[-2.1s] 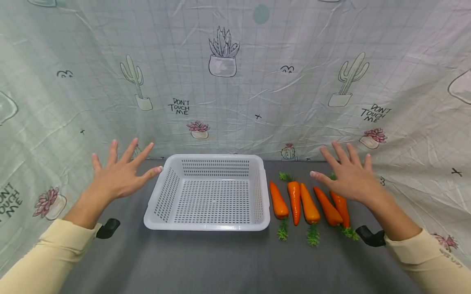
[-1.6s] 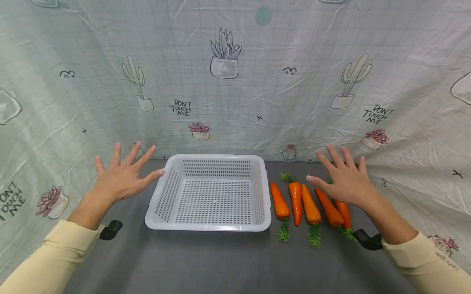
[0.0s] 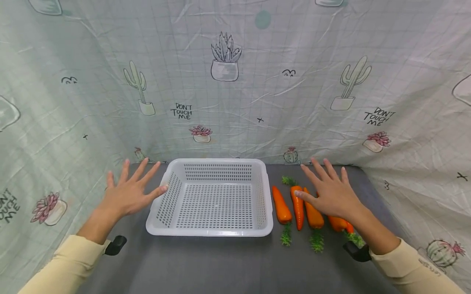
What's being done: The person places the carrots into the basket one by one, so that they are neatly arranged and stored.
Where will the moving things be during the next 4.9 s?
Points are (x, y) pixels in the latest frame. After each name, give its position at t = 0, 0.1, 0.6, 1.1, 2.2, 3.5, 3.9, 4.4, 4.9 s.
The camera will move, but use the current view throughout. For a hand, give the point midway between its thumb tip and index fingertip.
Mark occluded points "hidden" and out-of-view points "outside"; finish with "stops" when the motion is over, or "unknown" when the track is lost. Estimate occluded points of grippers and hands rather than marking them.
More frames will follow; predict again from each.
right hand: (298, 179) (297, 180) (293, 182) (290, 186) (282, 196) (276, 201) (277, 204) (279, 205) (281, 203)

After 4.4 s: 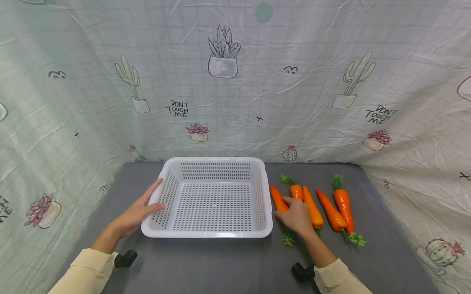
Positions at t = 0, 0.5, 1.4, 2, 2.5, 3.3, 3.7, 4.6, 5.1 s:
orange toy carrot: (280, 203) (281, 200) (283, 193) (284, 190) (284, 187) (280, 182) (277, 179) (266, 175) (258, 172)
right hand: (278, 205) (280, 203) (282, 196) (283, 192) (283, 190) (280, 185) (277, 183) (269, 180) (264, 176)

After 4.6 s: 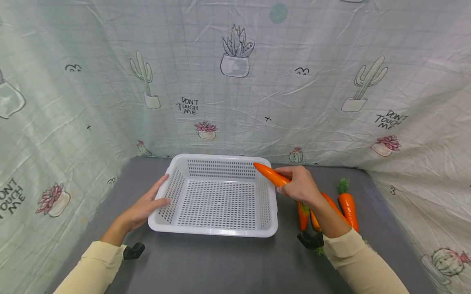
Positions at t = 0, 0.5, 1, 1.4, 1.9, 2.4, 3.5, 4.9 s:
orange toy carrot: (273, 175) (265, 172) (256, 168) (248, 166) (238, 166) (231, 163) (223, 162) (220, 166)
right hand: (275, 180) (271, 176) (262, 172) (253, 170) (243, 168) (236, 165) (228, 164) (224, 168)

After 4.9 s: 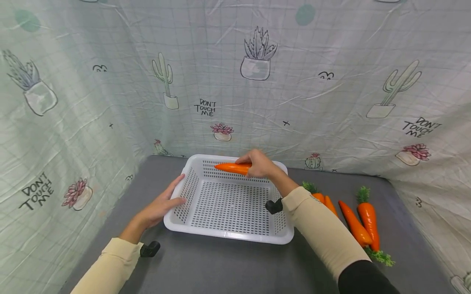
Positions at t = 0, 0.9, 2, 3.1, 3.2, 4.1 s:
orange toy carrot: (235, 168) (234, 171) (232, 178) (232, 186) stops
right hand: (239, 170) (238, 173) (236, 181) (235, 189) (235, 189) (239, 181)

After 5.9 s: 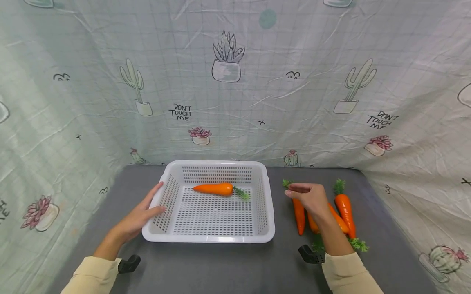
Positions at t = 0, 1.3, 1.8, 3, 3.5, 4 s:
orange toy carrot: (299, 209) (299, 207) (297, 207) (297, 200) (295, 197) (293, 194)
right hand: (286, 188) (300, 197) (296, 197) (293, 192) (291, 188) (289, 184)

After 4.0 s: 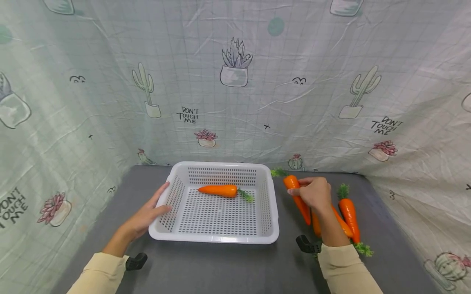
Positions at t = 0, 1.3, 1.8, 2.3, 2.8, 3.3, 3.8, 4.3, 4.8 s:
orange toy carrot: (297, 196) (284, 187) (276, 186) (269, 185) (261, 184) (254, 184) (247, 183) (241, 184) (235, 183)
right hand: (293, 187) (278, 178) (270, 178) (262, 178) (255, 177) (247, 178) (239, 179) (232, 180) (226, 181)

